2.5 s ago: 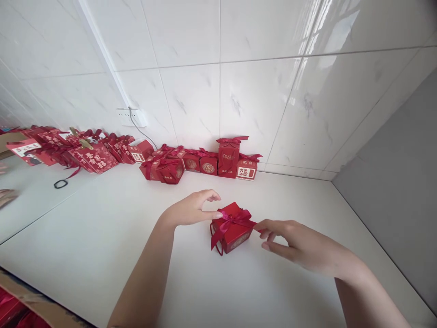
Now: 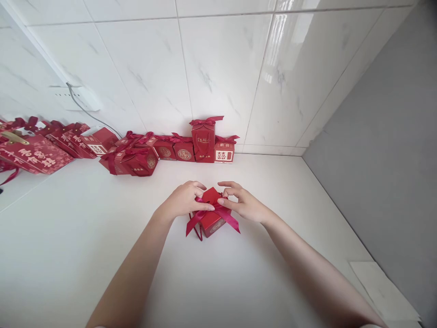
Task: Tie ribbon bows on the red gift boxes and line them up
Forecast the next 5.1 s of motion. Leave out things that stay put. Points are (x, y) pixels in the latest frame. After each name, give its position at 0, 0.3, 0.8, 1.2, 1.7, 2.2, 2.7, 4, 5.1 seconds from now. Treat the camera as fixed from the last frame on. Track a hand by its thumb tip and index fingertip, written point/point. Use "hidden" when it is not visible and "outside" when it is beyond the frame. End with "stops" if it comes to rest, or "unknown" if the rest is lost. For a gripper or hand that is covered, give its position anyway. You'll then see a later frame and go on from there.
red gift box with magenta bow: (211, 214) (211, 214) (210, 214) (217, 211) (221, 210) (223, 210) (223, 211) (218, 212) (219, 219)
left hand: (217, 208)/(198, 209) (216, 213)/(197, 210) (197, 197)/(192, 200) (206, 217)/(196, 221) (210, 205)/(198, 213) (207, 209)/(195, 212) (186, 202)/(190, 197) (217, 201)/(216, 201) (221, 214)/(200, 213)
right hand: (220, 199)/(227, 207) (222, 192)/(224, 206) (225, 192)/(218, 189) (218, 203)/(214, 201) (225, 203)/(226, 204) (225, 202)/(227, 205) (235, 187)/(231, 187) (229, 202)/(236, 212) (230, 206)/(239, 218)

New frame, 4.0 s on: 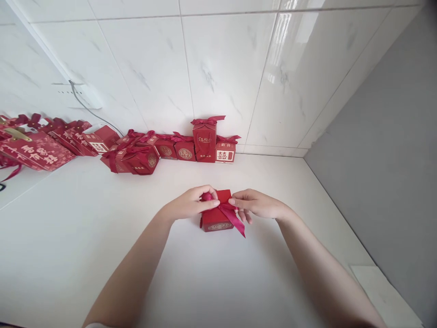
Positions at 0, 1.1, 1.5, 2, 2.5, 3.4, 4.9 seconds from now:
red gift box with magenta bow: (218, 211) (219, 218) (217, 220) (217, 223) (217, 219) (194, 210) (197, 214)
left hand: (217, 201)/(216, 201) (221, 214)/(200, 212) (220, 208)/(206, 218) (216, 201)/(217, 209) (211, 222)/(195, 216) (188, 187)/(187, 183) (179, 209)/(179, 218)
right hand: (229, 202)/(236, 212) (230, 206)/(239, 218) stops

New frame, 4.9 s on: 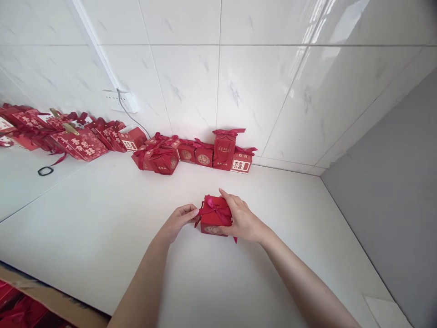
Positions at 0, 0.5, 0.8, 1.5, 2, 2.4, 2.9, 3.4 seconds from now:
right hand: (213, 232)/(220, 190) (221, 227)/(224, 192) (230, 211)/(232, 215) (234, 207)/(236, 217) (235, 205)/(233, 214) (236, 208)/(234, 216) (238, 206)/(234, 214) (238, 210)/(240, 218)

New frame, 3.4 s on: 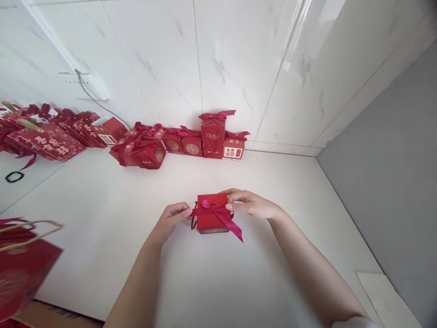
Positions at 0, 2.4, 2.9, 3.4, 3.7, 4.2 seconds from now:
red gift box with magenta bow: (213, 214) (222, 241) stops
row of five red ribboned gift boxes: hidden (175, 181) (186, 179) (212, 165) (205, 160) (196, 162)
left hand: (192, 209)/(189, 220) (119, 206)/(104, 198) (127, 188)/(126, 187) (176, 170)/(149, 159) (172, 167)/(149, 158) (179, 166)/(152, 158)
right hand: (227, 206)/(231, 213) (255, 202)/(248, 190) (243, 187)/(248, 173) (264, 183)/(272, 173) (247, 176)/(259, 166) (241, 174)/(251, 163)

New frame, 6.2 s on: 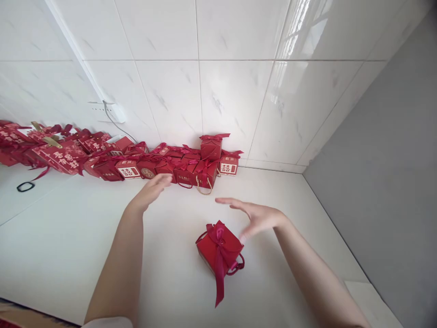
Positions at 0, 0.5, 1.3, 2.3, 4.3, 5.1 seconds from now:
red gift box with magenta bow: (219, 249) (213, 225) (218, 208) (231, 227) (292, 235) (292, 235)
triangular red box with gold handle: hidden hidden hidden hidden (207, 248) (248, 173)
triangular red box with gold handle: hidden hidden hidden hidden (230, 244) (261, 183)
triangular red floral box: hidden hidden hidden hidden (230, 208) (269, 164)
left hand: (170, 181)/(170, 178) (210, 246)/(218, 217) (207, 206)/(211, 200) (227, 244)/(224, 205) (190, 235)/(199, 225) (249, 185)/(240, 170)
right hand: (241, 232)/(224, 201) (231, 227)/(222, 217) (231, 221)/(229, 204) (265, 222)/(250, 221) (221, 274)/(234, 223) (264, 189)/(269, 172)

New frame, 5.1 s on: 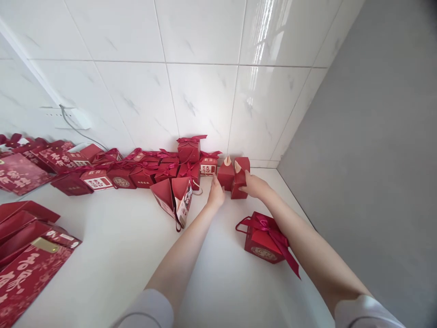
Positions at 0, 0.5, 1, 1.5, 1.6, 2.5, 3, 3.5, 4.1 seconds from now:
triangular red box with pink-white panel: (165, 196) (165, 196) (206, 213) (221, 203) (219, 202) (212, 194) stops
triangular red box with cream patterned panel: (182, 199) (182, 199) (222, 199) (241, 201) (239, 203) (228, 200) stops
triangular red box with gold handle: (238, 183) (235, 172) (235, 172) (235, 172) (235, 172) (235, 172) (237, 172) (238, 176) (239, 177)
triangular red floral box: (243, 165) (242, 159) (242, 159) (242, 159) (242, 159) (242, 159) (239, 157) (241, 159) (264, 182)
right hand: (241, 188)/(245, 172) (211, 203)/(202, 183) (221, 238)/(216, 207) (246, 203)/(246, 207) (244, 202)/(245, 205) (246, 160)/(246, 163) (244, 171)/(239, 174) (249, 176)/(244, 171) (263, 153)/(265, 154)

